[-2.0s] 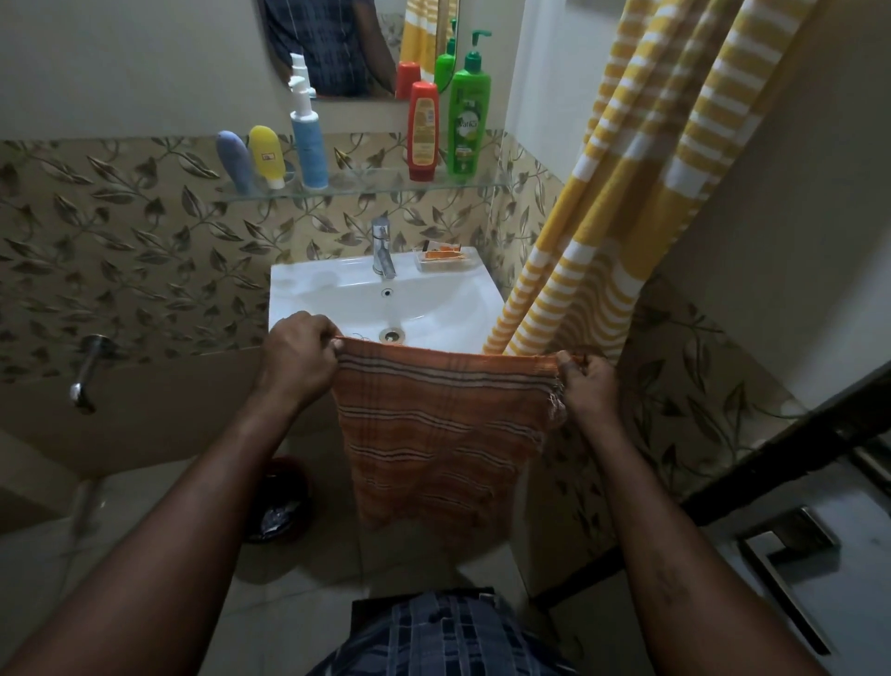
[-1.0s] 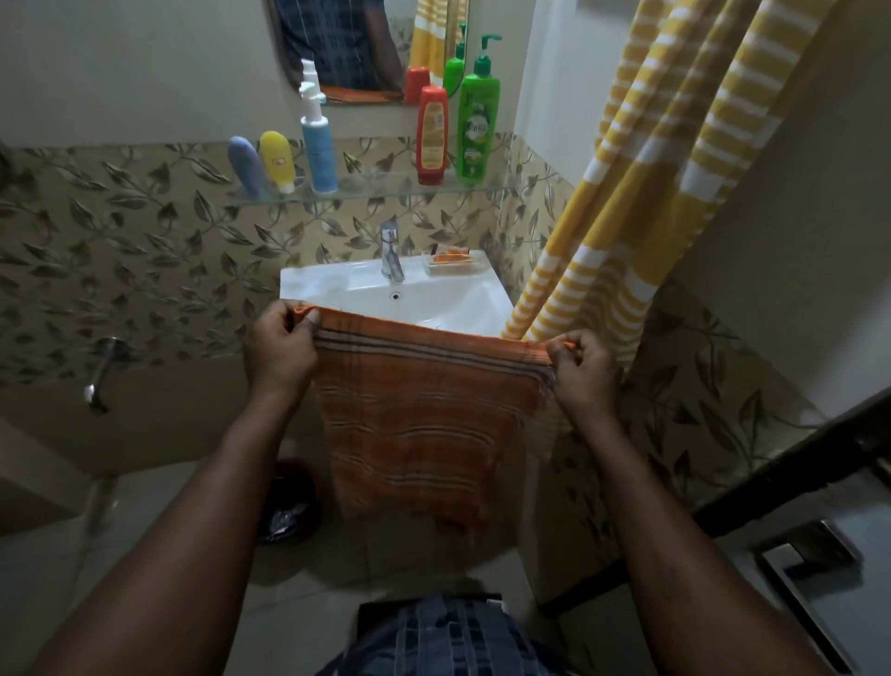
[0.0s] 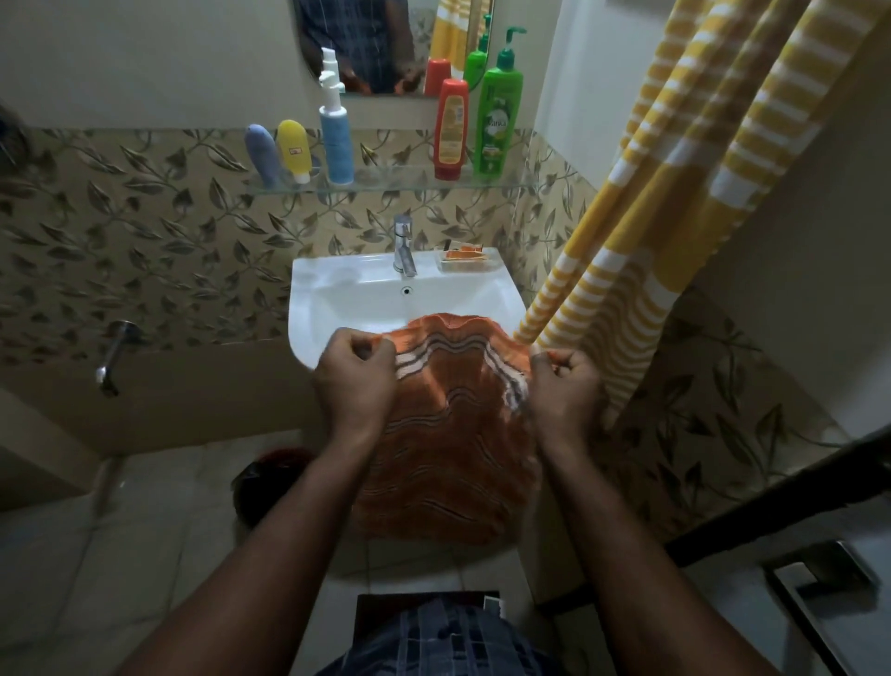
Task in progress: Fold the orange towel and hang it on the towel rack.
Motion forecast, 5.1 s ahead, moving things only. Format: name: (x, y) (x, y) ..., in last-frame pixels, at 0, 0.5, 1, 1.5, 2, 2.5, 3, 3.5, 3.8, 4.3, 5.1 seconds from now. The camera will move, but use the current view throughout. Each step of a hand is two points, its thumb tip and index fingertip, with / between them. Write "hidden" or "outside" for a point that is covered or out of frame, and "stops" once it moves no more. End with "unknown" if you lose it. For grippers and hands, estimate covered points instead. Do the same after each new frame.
orange striped towel: (445, 425) (453, 495) (466, 490) (446, 364) (456, 475) (467, 439) (451, 423) (438, 418) (442, 425) (453, 443) (481, 402)
left hand: (385, 341)/(380, 349) (470, 383)/(466, 390) (466, 381)/(469, 378) (459, 373)/(462, 363) (457, 359)/(463, 364) (455, 326)/(470, 346) (419, 301)/(437, 321) (417, 304)/(429, 327) (428, 315)/(435, 340) (404, 326)/(411, 354) (448, 323)/(466, 319)
right hand: (534, 346)/(538, 361) (478, 381)/(483, 392) (479, 382)/(478, 387) (478, 382)/(476, 379) (526, 361)/(455, 369) (501, 373)/(527, 320) (496, 383)/(504, 323) (481, 420)/(514, 386) (475, 426)/(494, 390) (497, 416)/(552, 401) (554, 334)/(545, 287)

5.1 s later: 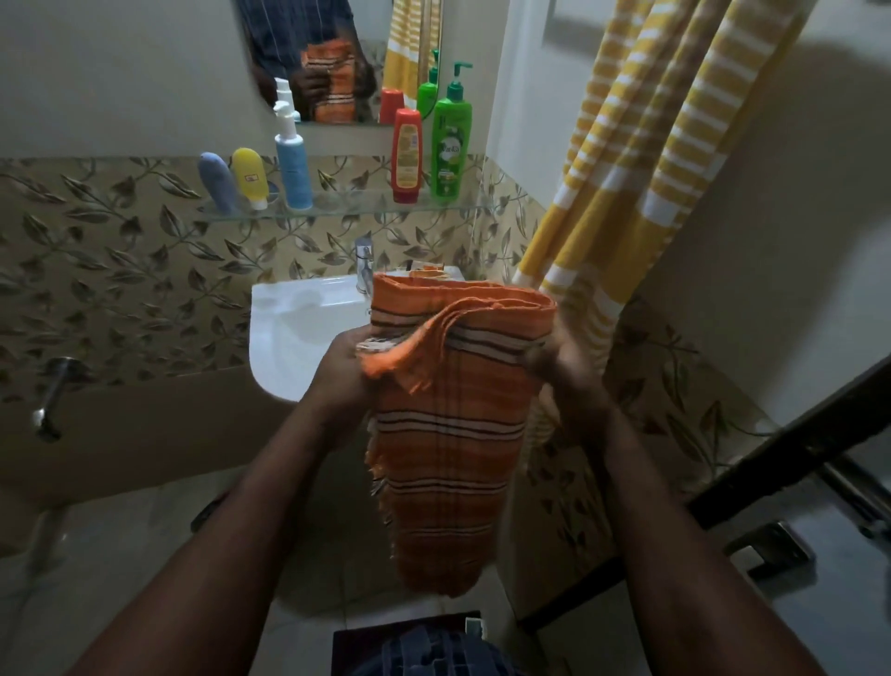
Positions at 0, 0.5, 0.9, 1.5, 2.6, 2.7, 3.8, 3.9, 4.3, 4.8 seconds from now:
orange striped towel: (448, 418) (432, 422) (443, 407) (429, 457) (413, 445) (419, 430) (433, 410) (438, 408) (436, 408) (443, 400)
left hand: (412, 343)/(430, 338) (406, 314)/(413, 319) (421, 378)/(423, 363) (420, 410)/(429, 399) (406, 376)/(409, 364) (408, 390)/(407, 362) (402, 397)/(399, 349) (400, 398)/(395, 333) (406, 378)/(373, 302) (421, 382)/(389, 300)
right hand: (512, 348)/(502, 305) (490, 354)/(474, 342) (504, 290)/(472, 306) (477, 379)/(470, 370) (454, 389)/(442, 375) (460, 379)/(448, 365) (464, 411)/(459, 386) (460, 417)/(457, 385) (469, 421)/(460, 383) (480, 411)/(466, 375)

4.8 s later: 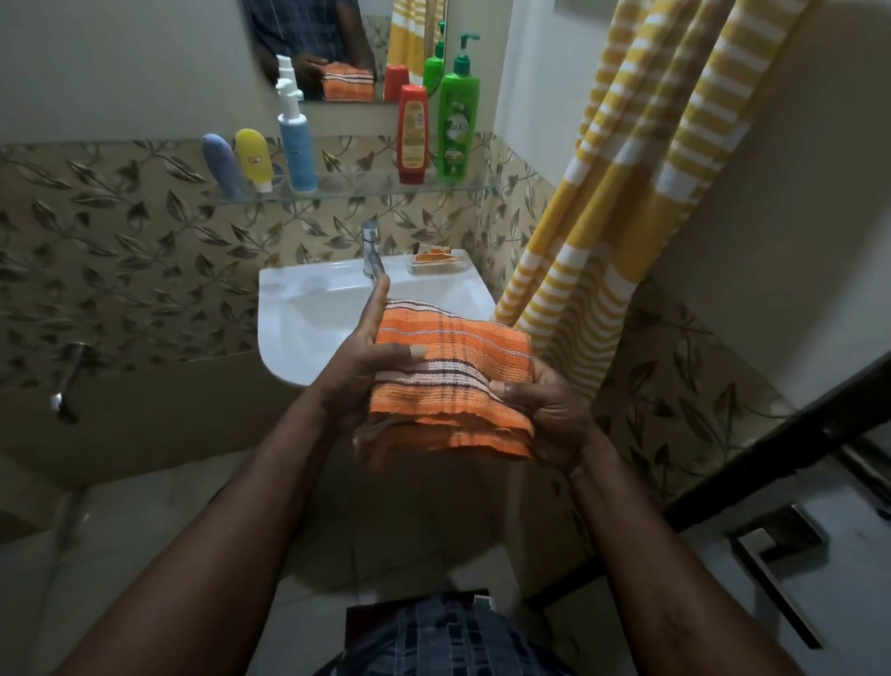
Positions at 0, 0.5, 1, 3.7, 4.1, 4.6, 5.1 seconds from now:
orange striped towel: (451, 382) (450, 398) (436, 407) (489, 2) (491, 41) (497, 53) (491, 36)
left hand: (429, 364)/(396, 281) (438, 406)/(430, 294) (327, 340)/(406, 378) outside outside outside outside
right hand: (489, 393)/(475, 357) (532, 331)/(462, 342) (468, 354)/(449, 345) outside outside outside outside

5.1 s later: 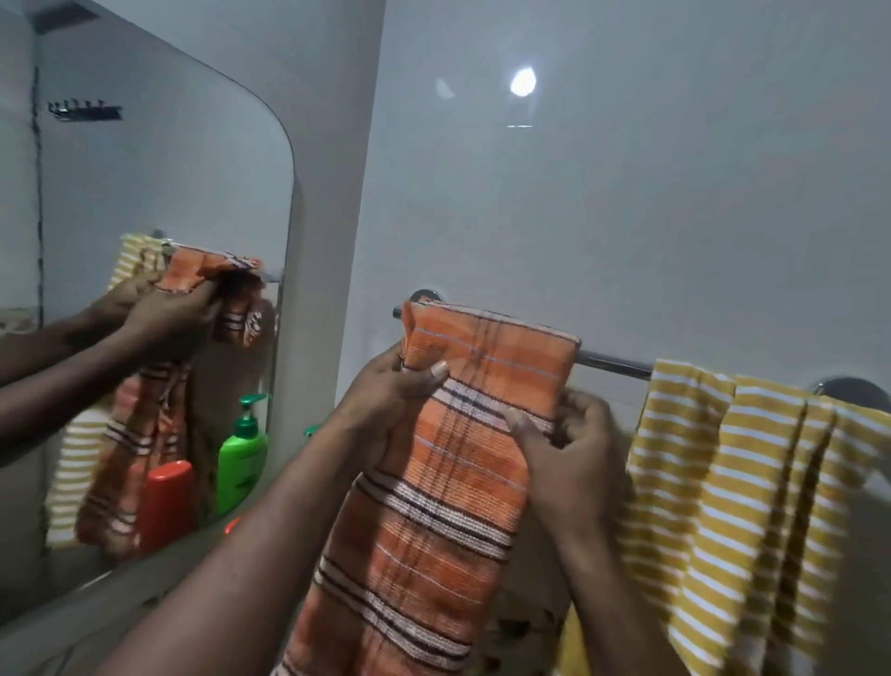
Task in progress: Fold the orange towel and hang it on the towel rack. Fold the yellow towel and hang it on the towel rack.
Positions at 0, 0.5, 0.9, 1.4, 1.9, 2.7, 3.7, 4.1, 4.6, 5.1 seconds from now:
orange striped towel: (439, 481) (449, 463) (458, 467) (443, 463) (454, 463) (461, 456) (460, 453) (461, 444) stops
yellow and white striped towel: (738, 530) (738, 530) (738, 530) (738, 530) (738, 530) (738, 530) (738, 530) (738, 530) (693, 650) outside
left hand: (447, 374)/(456, 358) (463, 299)/(428, 296) (439, 329)/(392, 309) (429, 346)/(436, 351) (433, 356)/(438, 370) (439, 447)/(435, 430) (402, 587)/(395, 548) (464, 514)/(442, 472) (675, 498)/(643, 475) (775, 530)/(689, 421)
right hand: (509, 407)/(551, 401) (521, 311)/(563, 292) (482, 319)/(507, 322) (460, 326)/(481, 311) (473, 323)/(496, 335) (488, 479)/(537, 464) (460, 628)/(487, 606) (520, 572)/(543, 549) (705, 559)/(783, 554) (685, 637)/(703, 627)

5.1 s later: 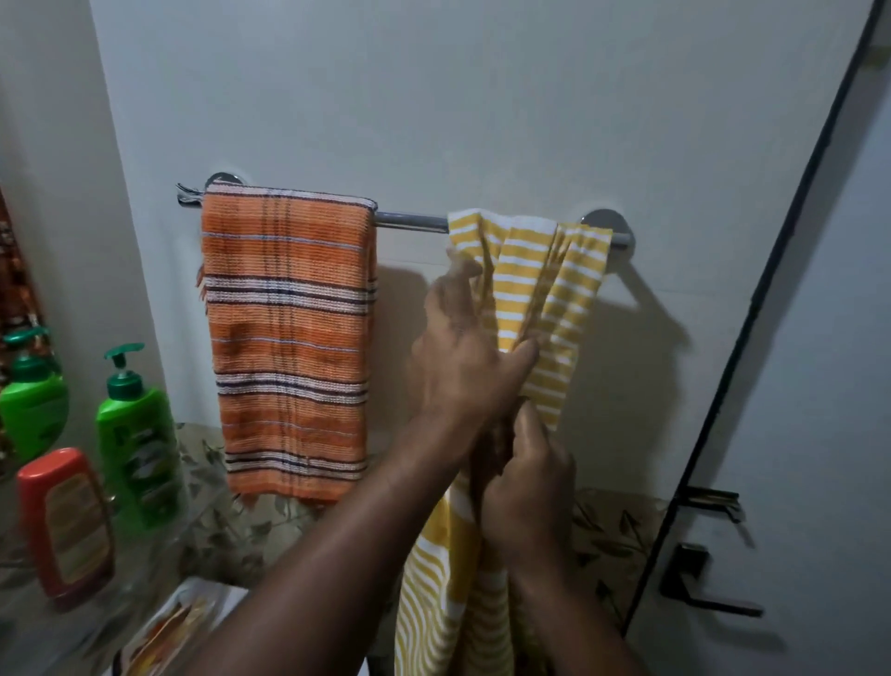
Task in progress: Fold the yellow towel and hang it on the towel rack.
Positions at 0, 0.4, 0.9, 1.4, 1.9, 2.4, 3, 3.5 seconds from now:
yellow and white striped towel: (480, 453) (505, 436) (561, 407) (569, 470) outside outside outside outside
left hand: (539, 333)/(475, 260) (468, 345)/(459, 331) (466, 406)/(485, 395) (487, 617)/(462, 592) outside outside outside outside
right hand: (483, 430)/(496, 419) (513, 397)/(511, 390) (494, 309)/(505, 354) (572, 531)/(535, 516) outside (674, 650)/(565, 652) outside outside

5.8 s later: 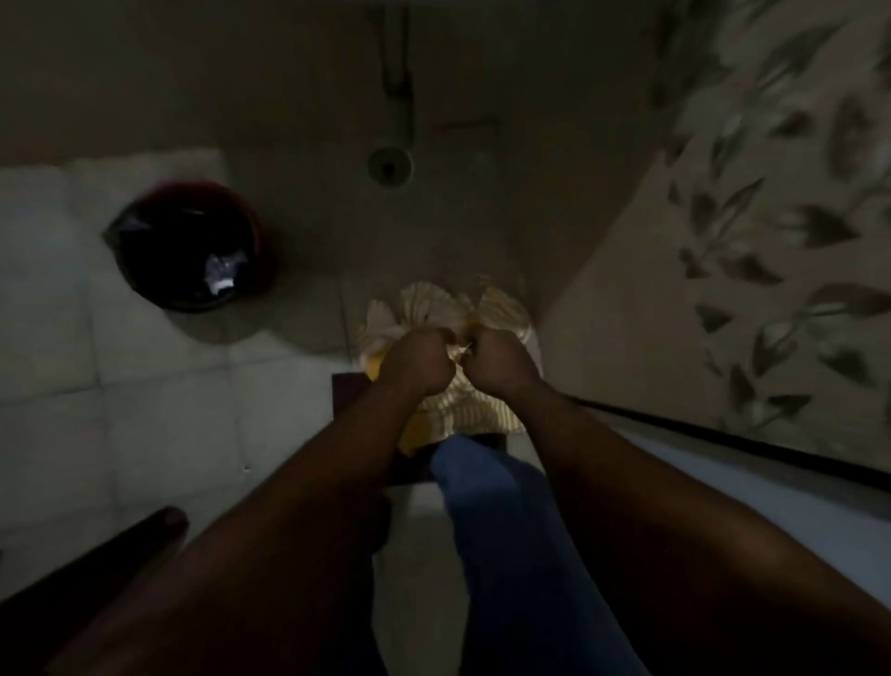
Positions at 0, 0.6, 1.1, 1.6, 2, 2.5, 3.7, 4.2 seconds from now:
yellow and white striped towel: (452, 362) (436, 360) (444, 352) (462, 420) outside hidden hidden hidden
right hand: (462, 362)/(462, 352) (449, 378)/(456, 365) (446, 387)/(433, 354) (481, 374)/(494, 370) (684, 484)/(876, 528) unknown

